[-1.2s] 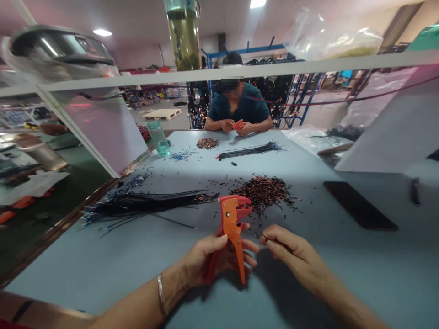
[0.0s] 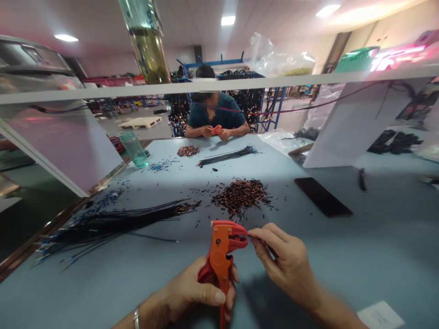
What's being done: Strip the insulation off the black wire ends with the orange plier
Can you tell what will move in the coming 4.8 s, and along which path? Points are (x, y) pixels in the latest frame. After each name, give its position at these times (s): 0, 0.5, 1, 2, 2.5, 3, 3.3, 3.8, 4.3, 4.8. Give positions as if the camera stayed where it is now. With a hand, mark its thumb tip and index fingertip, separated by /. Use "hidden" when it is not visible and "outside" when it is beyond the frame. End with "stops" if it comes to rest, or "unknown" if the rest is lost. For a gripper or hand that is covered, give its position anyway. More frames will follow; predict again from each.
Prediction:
orange and red wire stripper plier: (219, 259) (219, 257) (220, 257) (220, 260) (220, 257) (200, 238) (210, 245) (233, 270) stops
black wire with blue tip: (250, 236) (248, 238) (248, 238) (250, 241) (251, 243) (247, 234) (242, 240) (243, 251) (243, 250) (248, 253)
left hand: (227, 301)/(237, 280) (227, 300)/(236, 279) (231, 294)/(230, 288) (233, 291)/(226, 292) (235, 287)/(223, 292) (216, 260)/(217, 247) (215, 258)/(217, 247) (214, 262)/(224, 248) stops
right hand: (258, 238)/(247, 238) (257, 242)/(246, 242) (260, 243)/(248, 241) (258, 246)/(248, 242) (259, 247)/(248, 246) (250, 236)/(247, 239) (242, 240)/(246, 250) (231, 259)/(242, 269) stops

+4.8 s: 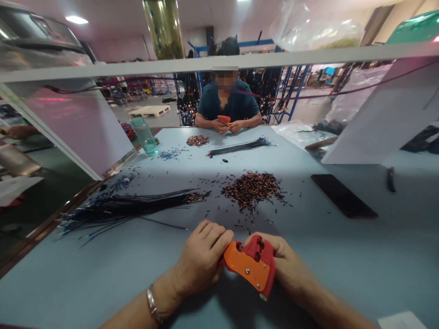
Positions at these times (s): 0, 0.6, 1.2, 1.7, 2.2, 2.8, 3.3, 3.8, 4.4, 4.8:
orange and red wire stripper plier: (244, 264) (245, 264) (245, 266) (245, 268) (244, 266) (242, 263) (238, 254) (205, 213) (227, 240) (228, 244)
black wire with blue tip: (261, 247) (261, 246) (261, 248) (260, 248) (258, 246) (256, 244) (251, 241) (247, 238) (261, 230) (262, 231)
left hand: (224, 250)/(236, 236) (223, 250)/(235, 236) (225, 251)/(235, 236) (227, 254)/(234, 244) (227, 253)/(234, 247) (229, 250)/(229, 256) (231, 251)/(226, 254) (223, 232)/(216, 227) (232, 279)/(238, 266) (233, 285)/(239, 272)
right hand: (244, 253)/(250, 262) (246, 254)/(250, 263) (245, 256)/(247, 265) (245, 260)/(249, 266) (243, 258)/(250, 266) (239, 261)/(248, 269) (244, 252)/(244, 265) (252, 238)/(247, 246) (265, 230)/(261, 234) (266, 231)/(261, 237)

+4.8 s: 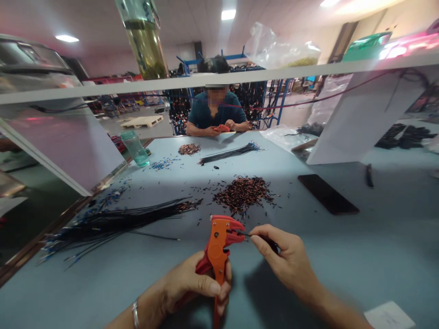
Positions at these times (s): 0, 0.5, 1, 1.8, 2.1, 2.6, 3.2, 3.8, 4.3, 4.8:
orange and red wire stripper plier: (218, 252) (220, 254) (219, 255) (219, 254) (219, 254) (220, 254) (218, 253) (203, 234) (205, 237) (228, 267)
left hand: (222, 294)/(229, 280) (225, 298)/(231, 282) (230, 293)/(225, 289) (230, 293)/(225, 286) (231, 290)/(224, 287) (233, 287)/(221, 287) (232, 283)/(221, 282) (215, 258)/(211, 261) (220, 262)/(220, 253) (217, 264)/(222, 255)
right hand: (254, 235)/(250, 242) (252, 238)/(246, 242) (253, 238)/(247, 244) (255, 238)/(248, 244) (255, 238)/(249, 244) (254, 238)/(247, 243) (255, 240)/(246, 245) (260, 232)/(254, 236) (255, 236)/(251, 240) (239, 247)/(242, 258)

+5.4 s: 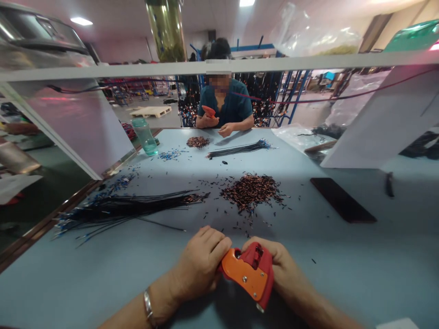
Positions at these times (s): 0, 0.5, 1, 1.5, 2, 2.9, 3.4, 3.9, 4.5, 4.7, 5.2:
orange and red wire stripper plier: (242, 272) (242, 270) (241, 268) (241, 268) (241, 265) (214, 229) (227, 248) (229, 250) stops
black wire with blue tip: (257, 254) (257, 250) (255, 247) (256, 246) (259, 238) (264, 224) (262, 232) (262, 235) stops
left hand: (222, 259)/(231, 251) (224, 258)/(230, 254) (223, 257)/(229, 255) (224, 255)/(227, 259) (230, 259)/(224, 266) (223, 253)/(226, 246) (236, 288)/(239, 275) (237, 294)/(239, 279) (238, 295)/(239, 280) (241, 296)/(237, 283) (242, 285)/(232, 287)
right hand: (247, 261)/(250, 268) (244, 262)/(251, 270) (243, 261)/(247, 269) (241, 262)/(247, 268) (236, 266)/(244, 273) (267, 225)/(262, 227) (264, 232)/(263, 239) (266, 235)/(261, 241) (265, 237)/(260, 245) stops

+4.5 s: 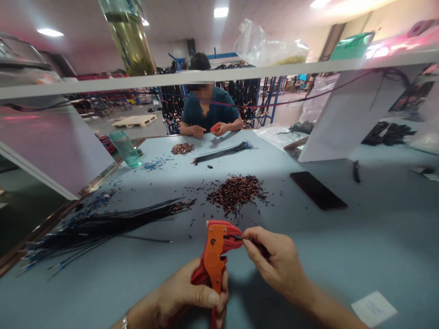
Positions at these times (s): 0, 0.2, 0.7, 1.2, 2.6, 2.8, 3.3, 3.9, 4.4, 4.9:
orange and red wire stripper plier: (213, 259) (213, 260) (213, 261) (213, 260) (203, 244) (198, 248) (225, 275) (231, 279) (230, 279) (229, 274)
black wire with blue tip: (244, 239) (245, 239) (245, 238) (245, 238) (240, 238) (238, 242) (240, 248) (242, 256) (241, 255) (238, 249)
left hand: (221, 302)/(224, 286) (224, 302)/(223, 289) (225, 291)/(218, 295) (224, 291)/(217, 293) (214, 274)/(218, 263) (215, 273)/(214, 259) (213, 272)/(218, 263) (211, 274)/(220, 260) (211, 269)/(218, 266) (216, 270)/(215, 272)
right hand: (246, 239)/(243, 247) (247, 240)/(244, 248) (248, 240)/(243, 248) (247, 239)/(243, 248) (243, 237)/(242, 244) (241, 241)/(245, 251) (235, 246)/(239, 254) (231, 268)/(235, 268) (228, 269)/(234, 269) (224, 272)/(229, 273)

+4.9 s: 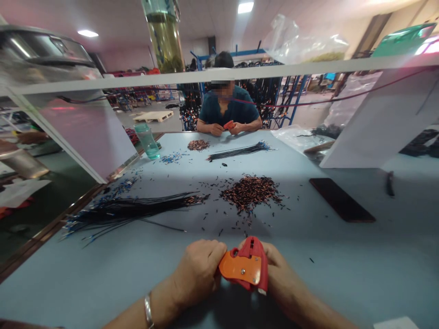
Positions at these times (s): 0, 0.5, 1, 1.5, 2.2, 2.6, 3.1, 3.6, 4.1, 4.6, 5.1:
orange and red wire stripper plier: (239, 268) (216, 236) (223, 243) (227, 251) (228, 251) (227, 253) (227, 251) (227, 252) (227, 253) (226, 256) (223, 244)
black wire with blue tip: (251, 245) (248, 239) (256, 233) (258, 233) (259, 236) (258, 237) (257, 235) (258, 236) (260, 237) (260, 239) (257, 233)
left hand: (227, 262)/(226, 264) (224, 251)/(222, 247) (234, 281)/(234, 266) (236, 294)/(236, 278) (236, 294)/(236, 279) (239, 292)/(234, 280) (239, 287)/(232, 281) (241, 286)/(230, 286) (242, 288)/(230, 287) (244, 294)/(229, 289) (236, 276)/(227, 271)
right hand: (237, 265)/(241, 266) (248, 240)/(248, 247) (261, 233)/(256, 237) (261, 235)/(258, 241) (263, 237)/(256, 244) (263, 239)/(257, 244) (264, 238)/(258, 245) (263, 238)/(258, 246) (263, 239)/(258, 247) (263, 240)/(255, 244) (262, 236)/(256, 240)

